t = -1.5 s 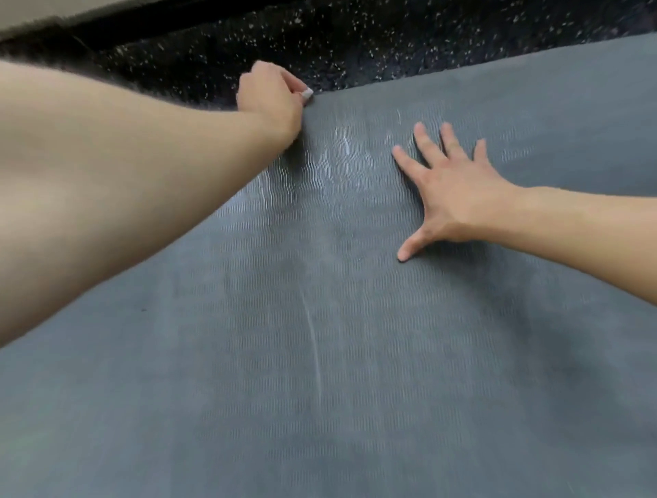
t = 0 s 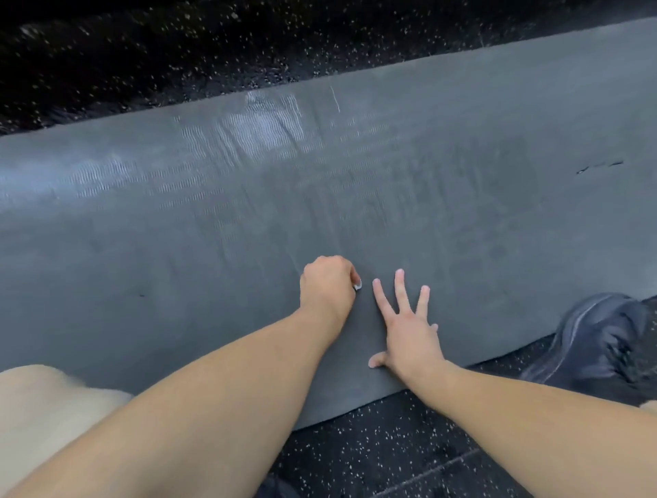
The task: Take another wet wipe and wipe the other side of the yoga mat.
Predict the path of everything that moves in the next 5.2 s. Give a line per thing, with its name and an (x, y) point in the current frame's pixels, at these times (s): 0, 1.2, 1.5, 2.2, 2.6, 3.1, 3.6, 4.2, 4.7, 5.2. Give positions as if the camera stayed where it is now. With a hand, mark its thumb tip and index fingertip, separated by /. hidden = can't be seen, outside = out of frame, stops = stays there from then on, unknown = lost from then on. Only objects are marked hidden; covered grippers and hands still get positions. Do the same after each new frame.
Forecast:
small white wet wipe: (357, 285) (390, 382) (289, 147) (366, 211) (392, 322) (399, 344) (305, 93) (401, 266) (427, 358) (419, 326)
left hand: (341, 282)/(356, 282) (379, 382)/(386, 383) (295, 147)/(292, 149) (357, 214)/(360, 213) (390, 320)/(391, 325) (395, 346)/(399, 346) (306, 89)/(305, 89) (395, 266)/(398, 271) (424, 358)/(428, 362) (410, 328)/(417, 327)
right hand: (369, 365)/(378, 277) (393, 360)/(368, 287) (414, 301)/(398, 214) (411, 298)/(397, 213) (408, 367)/(395, 278) (410, 373)/(388, 298) (389, 274)/(379, 183) (404, 326)/(405, 232) (436, 396)/(411, 318) (417, 324)/(378, 253)

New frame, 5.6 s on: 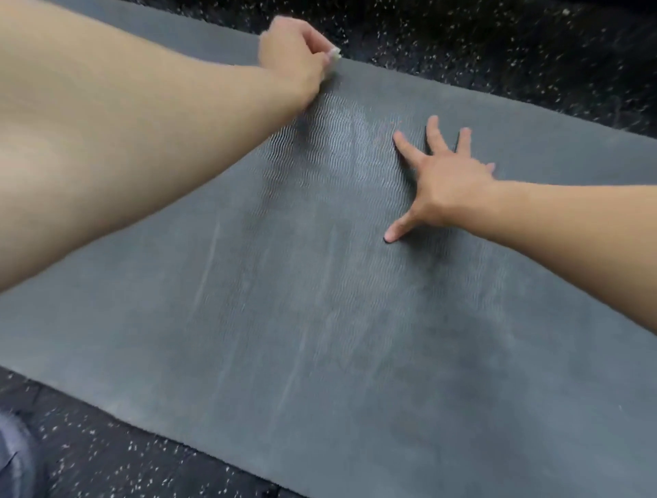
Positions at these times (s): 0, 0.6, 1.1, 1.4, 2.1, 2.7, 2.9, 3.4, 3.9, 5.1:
small white wet wipe: (335, 53) (369, 219) (326, 434) (318, 469) (402, 98) (395, 282) (377, 415) (367, 430) (415, 79) (384, 485)
left hand: (339, 61)/(335, 68) (363, 217)/(361, 220) (329, 423)/(323, 435) (308, 464)/(313, 478) (394, 100)/(398, 99) (381, 287)/(386, 287) (373, 411)/(368, 418) (356, 428)/(361, 435) (416, 78)/(417, 81) (378, 482)/(384, 492)
right hand: (380, 246)/(394, 133) (370, 266)/(393, 155) outside/(335, 367) outside/(327, 381) (408, 284)/(427, 164) (383, 421)/(414, 283) (368, 442)/(396, 317) (387, 424)/(386, 306) (458, 321)/(465, 203) outside/(368, 413)

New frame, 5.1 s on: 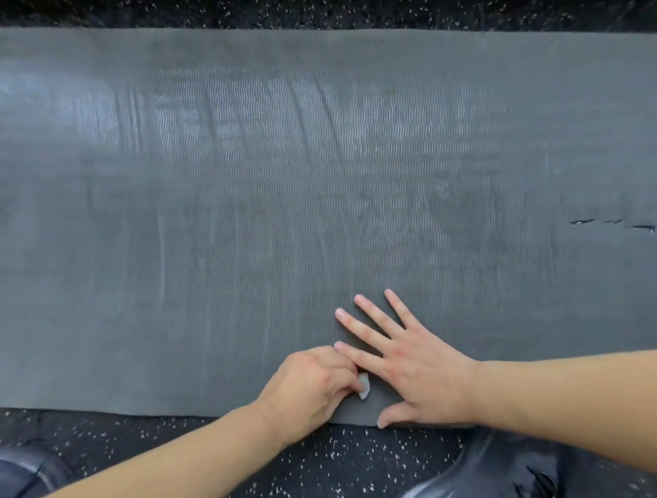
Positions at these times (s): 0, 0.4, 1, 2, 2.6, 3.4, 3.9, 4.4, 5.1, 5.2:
small white wet wipe: (363, 385) (290, 31) (375, 186) (385, 292) (397, 111) (414, 195) (418, 193) (423, 343) (384, 22) (389, 36)
left hand: (357, 384)/(365, 391) (299, 35)/(296, 39) (368, 185)/(372, 188) (378, 298)/(383, 296) (392, 118)/(394, 116) (407, 200)/(409, 198) (412, 199)/(411, 195) (412, 343)/(418, 348) (390, 23)/(384, 23) (393, 33)/(388, 36)
right hand: (375, 424)/(339, 336) (397, 235)/(377, 131) (395, 235)/(374, 131) (388, 332)/(389, 240) (428, 235)/(421, 127) (462, 174)/(466, 105) (413, 361)/(440, 249) (415, 382)/(432, 279) (480, 294)/(498, 185) (481, 293)/(499, 183)

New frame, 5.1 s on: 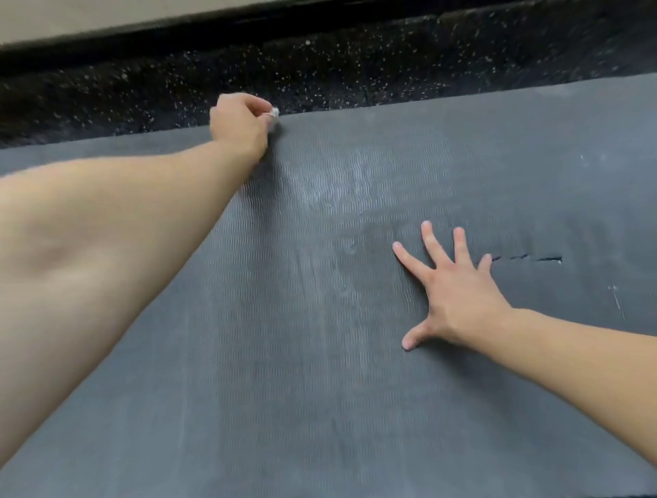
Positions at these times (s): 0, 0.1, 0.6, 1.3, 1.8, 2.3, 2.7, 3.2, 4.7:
small white wet wipe: (274, 113) (284, 121) (349, 255) (363, 353) (328, 117) (399, 286) (421, 476) (335, 109) (373, 98)
left hand: (278, 113)/(275, 113) (286, 119)/(285, 122) (341, 259)/(345, 260) (348, 355)/(358, 358) (326, 118)/(329, 118) (390, 290)/(392, 289) (413, 479)/(417, 480) (337, 106)/(333, 108) (376, 97)/(373, 99)
right hand: (396, 349)/(396, 237) (397, 347)/(398, 236) (379, 382)/(392, 260) (390, 424)/(402, 317) (405, 316)/(413, 205) (400, 367)/(409, 246) outside/(401, 383) (436, 314)/(442, 206) (460, 317)/(476, 206)

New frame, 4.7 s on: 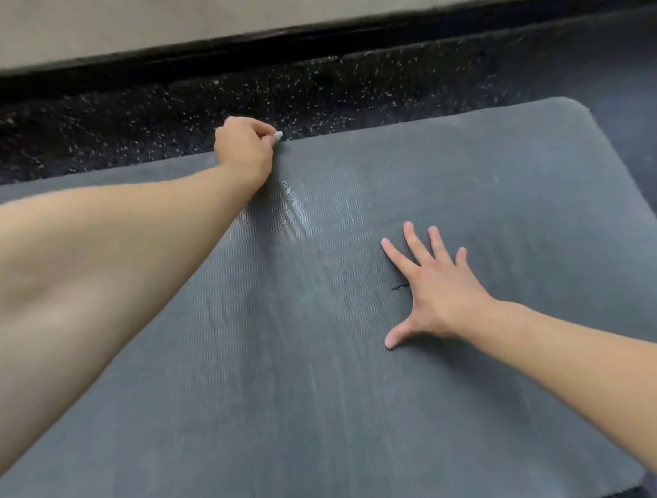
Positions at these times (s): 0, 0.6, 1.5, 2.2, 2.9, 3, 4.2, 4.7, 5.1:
small white wet wipe: (278, 136) (374, 314) (347, 226) (403, 260) (477, 455) (437, 349) (496, 380) (467, 335) (355, 128)
left hand: (280, 135)/(279, 136) (365, 316)/(371, 317) (341, 230)/(343, 230) (391, 264)/(396, 262) (458, 454)/(472, 456) (423, 358)/(433, 352) (490, 375)/(491, 381) (458, 344)/(464, 341) (354, 128)/(357, 129)
right hand: (380, 348)/(386, 234) (398, 456)/(396, 310) (456, 316)/(400, 216) (451, 319)/(404, 218) outside/(423, 387) (458, 392)/(406, 281) (542, 469)/(470, 329) (529, 392)/(459, 289) (505, 283)/(461, 184)

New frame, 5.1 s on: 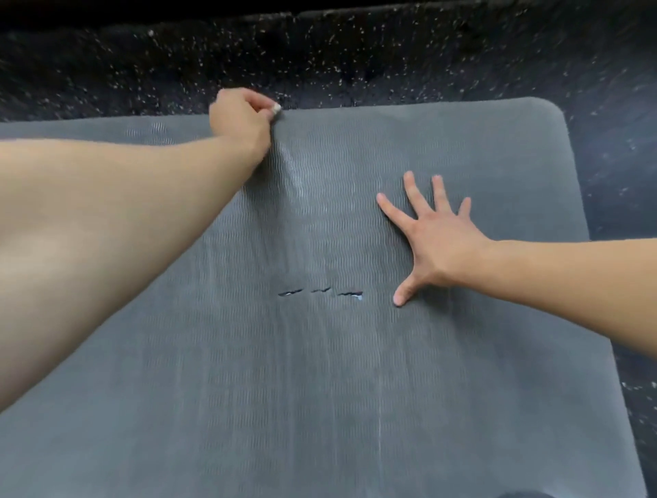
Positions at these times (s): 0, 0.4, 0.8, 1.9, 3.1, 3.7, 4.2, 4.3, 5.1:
small white wet wipe: (276, 109) (351, 234) (371, 373) (318, 111) (412, 475) (351, 105) (411, 258) (423, 297) (387, 178)
left hand: (275, 108)/(278, 110) (343, 241)/(349, 242) (354, 379)/(365, 381) (318, 109)/(320, 110) (406, 477)/(413, 484) (347, 100)/(353, 101) (401, 261)/(406, 261) (411, 302)/(418, 301) (384, 184)/(385, 179)
right hand: (391, 308)/(381, 190) (393, 303)/(380, 189) (399, 421)/(388, 309) (404, 314)/(397, 206) outside/(417, 436) (441, 305)/(438, 194) (428, 364)/(437, 246) (422, 420)/(431, 296) (465, 343)/(472, 234)

